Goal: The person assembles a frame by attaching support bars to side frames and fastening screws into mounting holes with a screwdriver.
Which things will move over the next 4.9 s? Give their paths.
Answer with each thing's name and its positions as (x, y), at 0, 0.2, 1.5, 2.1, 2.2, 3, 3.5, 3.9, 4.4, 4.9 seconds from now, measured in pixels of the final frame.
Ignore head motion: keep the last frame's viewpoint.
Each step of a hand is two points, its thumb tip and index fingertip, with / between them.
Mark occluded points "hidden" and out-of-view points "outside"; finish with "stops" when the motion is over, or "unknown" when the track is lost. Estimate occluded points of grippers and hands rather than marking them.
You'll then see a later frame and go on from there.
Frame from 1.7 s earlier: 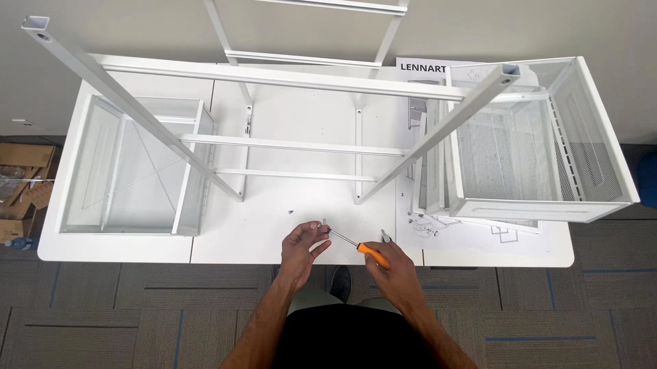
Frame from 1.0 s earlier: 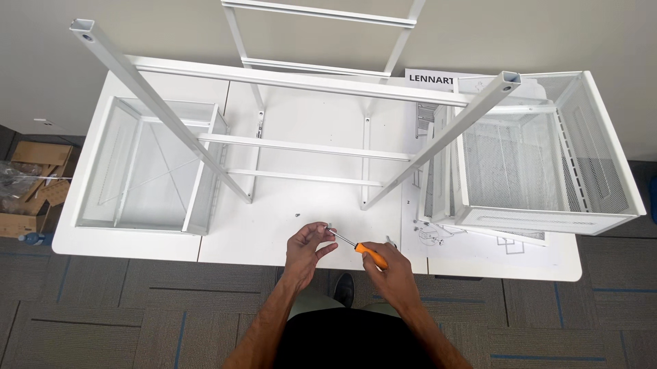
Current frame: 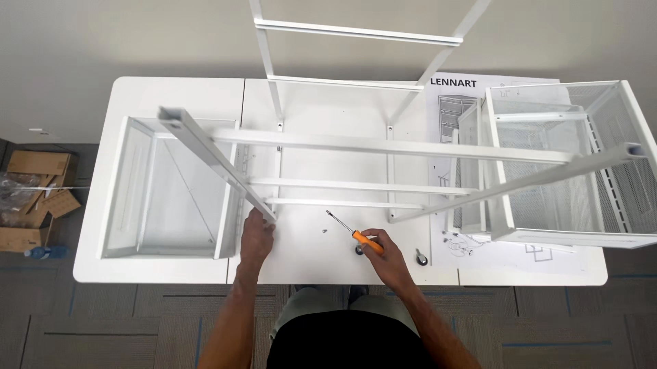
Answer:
orange-handled screwdriver: (360, 238) (354, 231) (295, 204) (291, 196) (288, 192) (285, 190) stops
small metal screw: (328, 212) (326, 208) (281, 204) hidden hidden hidden hidden hidden hidden hidden
left hand: (270, 225)/(264, 206) (277, 219)/(275, 210) (276, 234)/(279, 202) (275, 232)/(279, 203) (275, 223)/(280, 198) (271, 219)/(272, 199) (275, 217)/(271, 198) (276, 223)/(269, 205) (277, 223)/(268, 214) (280, 219)/(276, 219)
right hand: (362, 246)/(361, 235) (355, 240)/(354, 229) (297, 211)/(296, 204) (293, 198)/(289, 190) (290, 195)/(290, 190) (289, 192)/(277, 182) (266, 189)/(274, 180) (283, 189)/(271, 175) (272, 196)/(284, 185) (279, 197)/(272, 186)

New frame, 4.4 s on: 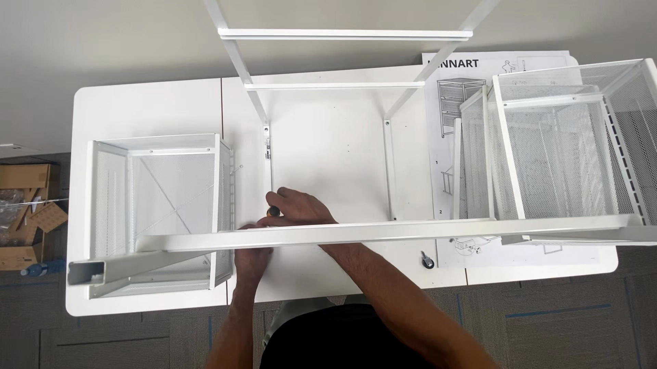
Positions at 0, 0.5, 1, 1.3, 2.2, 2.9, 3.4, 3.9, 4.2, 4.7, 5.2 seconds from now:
left hand: (271, 236)/(261, 227) (274, 235)/(270, 234) (273, 236)/(272, 241) (276, 236)/(267, 237) (269, 244)/(264, 234) (275, 234)/(271, 239) (277, 235)/(270, 237) (276, 235)/(271, 238) (274, 236)/(270, 241) (274, 237)/(270, 239) (274, 238)/(266, 235)
right hand: (261, 223)/(274, 208) (269, 224)/(259, 213) (269, 222)/(261, 212) (273, 215)/(258, 207) (269, 222)/(261, 212) (278, 224)/(258, 218) (271, 214)/(268, 211) (276, 227)/(257, 220) (267, 225)/(260, 217) (269, 222)/(254, 211) (264, 223)/(259, 212)

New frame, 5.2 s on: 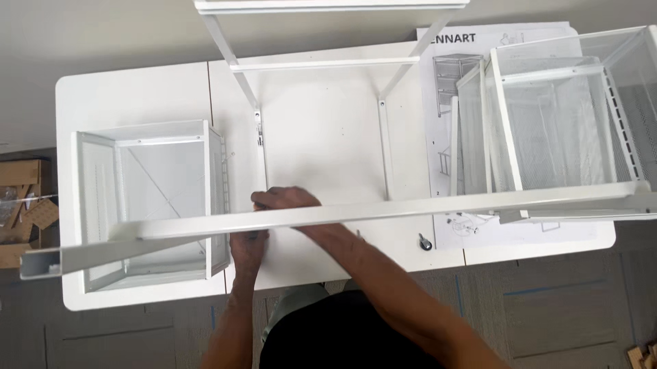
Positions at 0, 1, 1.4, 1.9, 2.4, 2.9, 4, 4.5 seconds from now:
right hand: (258, 214)/(253, 203) (272, 210)/(271, 211) (293, 209)/(290, 209) (273, 207)/(263, 207) (268, 211)/(252, 209) (264, 222)/(254, 217) (281, 210)/(265, 195) (286, 231)/(238, 213)

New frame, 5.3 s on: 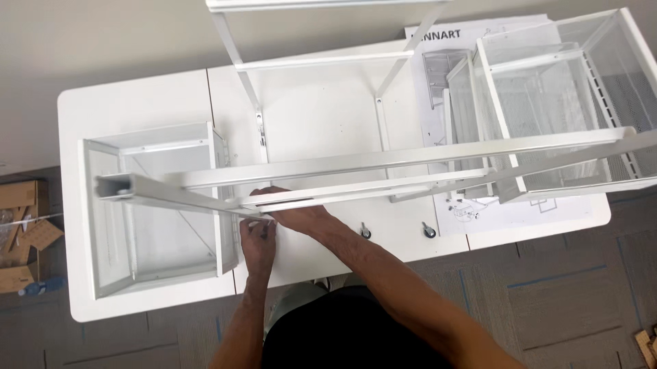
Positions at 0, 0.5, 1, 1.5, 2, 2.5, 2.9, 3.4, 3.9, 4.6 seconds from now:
orange-handled screwdriver: hidden hidden hidden (313, 205) (423, 235) (476, 229) (472, 231) (468, 233) (457, 231) (454, 228)
small metal screw: hidden hidden hidden hidden (324, 220) (324, 220) (324, 220) (359, 221) (402, 222) (404, 220)
left hand: (273, 221)/(267, 221) (275, 220)/(269, 220) (274, 222)/(268, 222) (278, 219)/(267, 218) (292, 230)/(279, 232) (412, 234)/(409, 233) (336, 235)/(332, 226) (345, 221)/(346, 214) (396, 222)/(395, 220) (400, 218)/(399, 217)
right hand: (267, 206)/(260, 195) (269, 207)/(273, 207) (265, 213)/(268, 200) (314, 204)/(325, 191) (441, 233)/(442, 227) (488, 240)/(489, 227) (485, 241)/(483, 229) (484, 243)/(480, 226) (477, 241)/(474, 226) (473, 239)/(470, 223)

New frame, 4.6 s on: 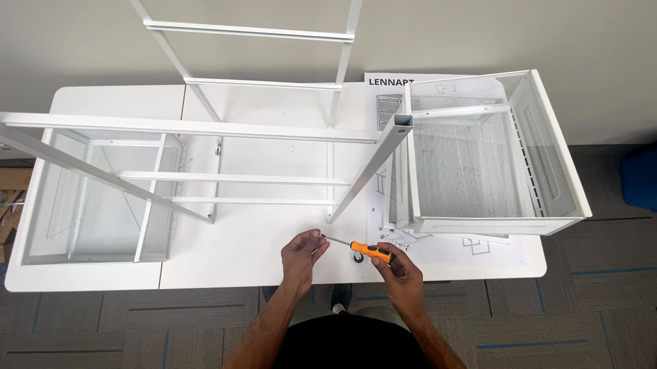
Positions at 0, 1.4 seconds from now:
small metal screw: (322, 236) (334, 228)
left hand: (317, 232)/(319, 232) (338, 226)/(341, 229)
right hand: (375, 259)/(377, 244) (388, 254)/(385, 247)

